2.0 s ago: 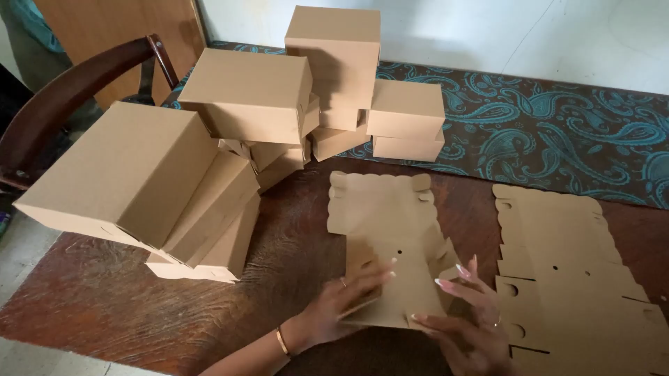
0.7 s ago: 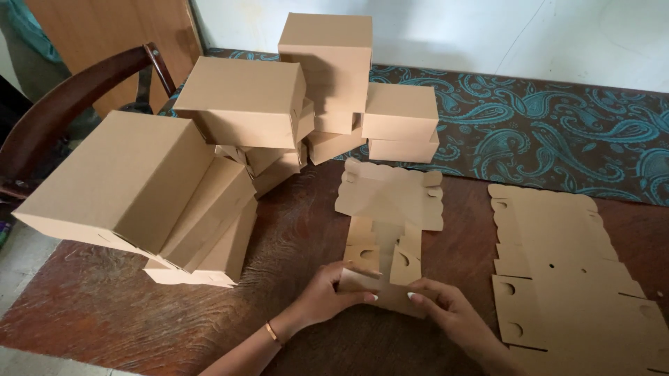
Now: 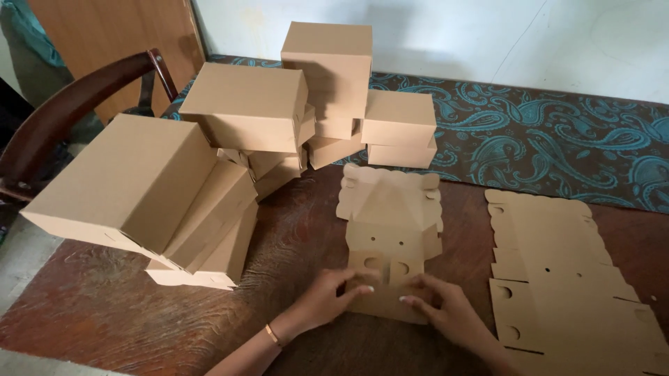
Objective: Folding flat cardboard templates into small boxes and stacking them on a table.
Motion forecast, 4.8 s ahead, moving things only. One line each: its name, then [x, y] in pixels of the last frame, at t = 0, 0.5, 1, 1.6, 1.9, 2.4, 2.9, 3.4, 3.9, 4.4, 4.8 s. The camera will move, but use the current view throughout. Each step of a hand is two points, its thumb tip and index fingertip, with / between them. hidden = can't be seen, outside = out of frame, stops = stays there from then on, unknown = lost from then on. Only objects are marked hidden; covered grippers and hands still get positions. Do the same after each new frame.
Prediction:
scalloped brown cardboard box template: [389, 242] [384, 237] [382, 238] [384, 236] [389, 243] [386, 245] [381, 253] [388, 251] [385, 259] stops
left hand: [370, 291]/[379, 275] [367, 285]/[339, 243] [368, 328]/[366, 253] [361, 286]/[356, 251] [358, 271]/[341, 280] [357, 269]/[343, 275] [359, 269]/[369, 250] [357, 268]/[347, 252] [367, 281]/[354, 254] [372, 288]/[350, 242] [374, 294]/[344, 233]
right hand: [403, 301]/[402, 291] [402, 299]/[443, 241] [396, 323]/[407, 249] [417, 292]/[407, 261] [421, 277]/[421, 283] [424, 272]/[422, 280] [423, 276]/[423, 292] [412, 280]/[411, 268] [407, 292]/[406, 274] [409, 286]/[405, 262] [410, 275]/[411, 273]

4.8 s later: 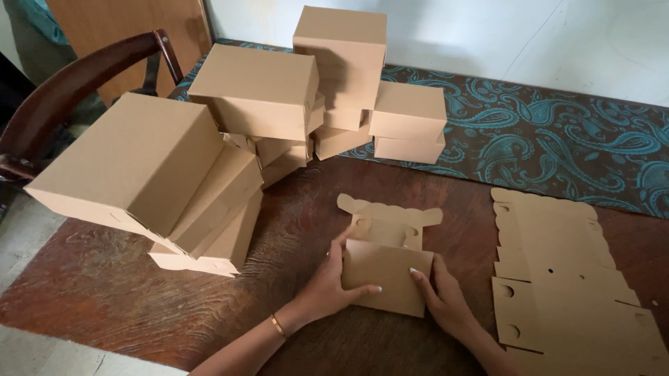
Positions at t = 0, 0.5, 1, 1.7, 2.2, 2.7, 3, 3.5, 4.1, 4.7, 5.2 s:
scalloped brown cardboard box template: [388, 259] [386, 258] [385, 256] [392, 282] [399, 262] [397, 237] [395, 237] [395, 236] [415, 219] [404, 168] [406, 177]
left hand: [379, 289]/[350, 226] [365, 295]/[362, 236] [375, 293]/[358, 243] [371, 335]/[366, 239] [367, 277]/[354, 229] [357, 255]/[349, 228] [356, 254]/[346, 228] [370, 279]/[364, 233] [383, 217]/[379, 165] [373, 116]/[313, 93] [406, 131]/[401, 132]
right hand: [415, 271]/[416, 269] [405, 290]/[411, 243] [399, 300]/[405, 257] [416, 308]/[406, 266] [404, 292]/[414, 240] [422, 270]/[446, 236] [424, 270]/[447, 240] [405, 286]/[418, 248] [451, 238]/[484, 194] [441, 149]/[462, 105] [423, 162]/[436, 126]

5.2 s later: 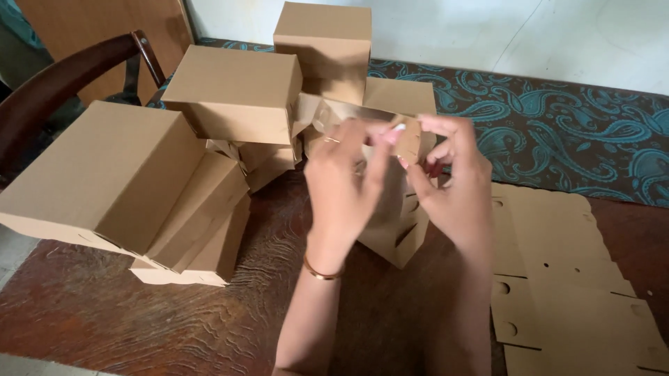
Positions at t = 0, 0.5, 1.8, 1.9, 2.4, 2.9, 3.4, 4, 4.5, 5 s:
scalloped brown cardboard box template: [393, 180] [394, 181] [391, 161] [394, 162] [431, 172] [419, 176] [423, 191] [410, 179] [423, 177] [421, 155]
left hand: [390, 133]/[386, 133] [388, 137]/[397, 116] [424, 154]/[441, 121] [426, 154]/[441, 127] [400, 140]/[351, 90] [406, 136]/[375, 98] [443, 188]/[463, 148] [403, 142]/[413, 125] [420, 151]/[428, 126] [427, 145]/[420, 139]
right hand: [411, 163]/[423, 125] [435, 138]/[443, 142] [441, 135]/[473, 90] [448, 128]/[466, 97] [524, 124]/[518, 102] [468, 127]/[457, 121] [518, 136]/[496, 159] [434, 139]/[440, 124] [443, 143]/[458, 122] [437, 149]/[447, 129]

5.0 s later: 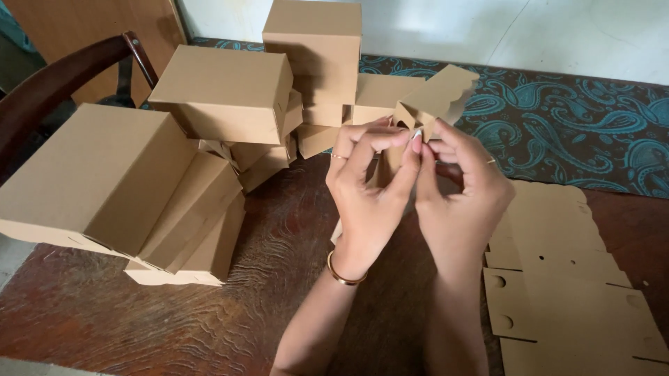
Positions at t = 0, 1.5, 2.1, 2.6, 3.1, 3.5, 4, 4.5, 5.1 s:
scalloped brown cardboard box template: [410, 151] [352, 137] [349, 149] [406, 165] [400, 160] [401, 141] [401, 131] [393, 126] [384, 126]
left hand: [415, 141]/[408, 135] [266, 116]/[241, 80] [259, 111]/[164, 99] [385, 188]/[376, 131] [337, 145]/[368, 121] [383, 142]/[385, 110] [392, 149]/[388, 103] [404, 159]/[402, 113] [395, 155]/[397, 109]
right hand: [427, 144]/[435, 124] [434, 181]/[453, 111] [437, 202]/[438, 160] [456, 196]/[473, 155] [473, 167]/[472, 168] [477, 133]/[484, 149] [465, 137]/[461, 152] [447, 140]/[443, 152] [436, 137]/[434, 149]

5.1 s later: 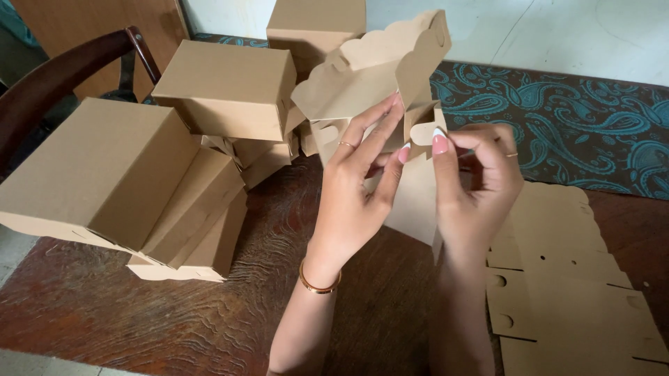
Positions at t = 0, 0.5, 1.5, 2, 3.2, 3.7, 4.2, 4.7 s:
scalloped brown cardboard box template: [389, 123] [389, 117] [389, 110] [389, 101] [389, 97] [393, 93] [389, 94] [402, 103]
left hand: [399, 153]/[402, 106] [393, 151]/[402, 107] [401, 150]/[413, 108] [398, 150]/[412, 107] [408, 143]/[410, 122] [407, 148]/[422, 118] [417, 156]/[428, 120] [438, 183]/[456, 131]
right hand: [441, 135]/[438, 147] [432, 140]/[431, 146] [438, 137]/[435, 140] [432, 142]/[426, 147] [451, 144]/[443, 150] [462, 152]/[458, 130] [452, 143]/[475, 116] [467, 128]/[496, 95]

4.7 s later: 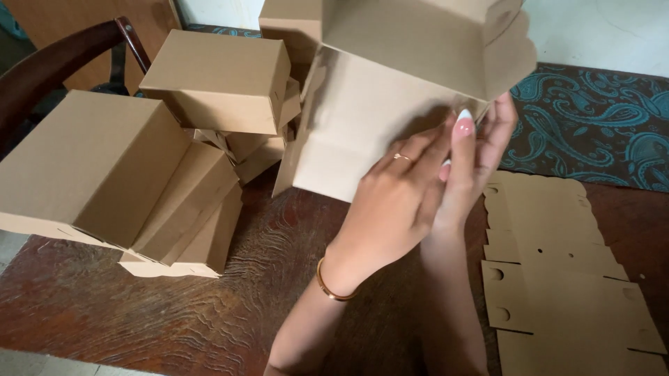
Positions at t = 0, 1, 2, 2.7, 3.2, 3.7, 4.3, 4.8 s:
scalloped brown cardboard box template: [397, 94] [394, 106] [411, 136] [405, 125] [392, 120] [390, 122] [392, 137] [386, 138]
left hand: [435, 177]/[453, 124] [406, 146]/[345, 77] [402, 151]/[398, 132] [399, 131]/[399, 128] [405, 135]/[393, 122] [415, 142]/[398, 125] [381, 127]/[389, 102] [388, 124]/[374, 109]
right hand: [465, 121]/[495, 86] [448, 126]/[438, 116] [435, 137]/[419, 127] [417, 132]/[425, 106] [411, 134]/[420, 109] [418, 141]/[424, 113] [411, 149]/[405, 115] [407, 153]/[394, 131]

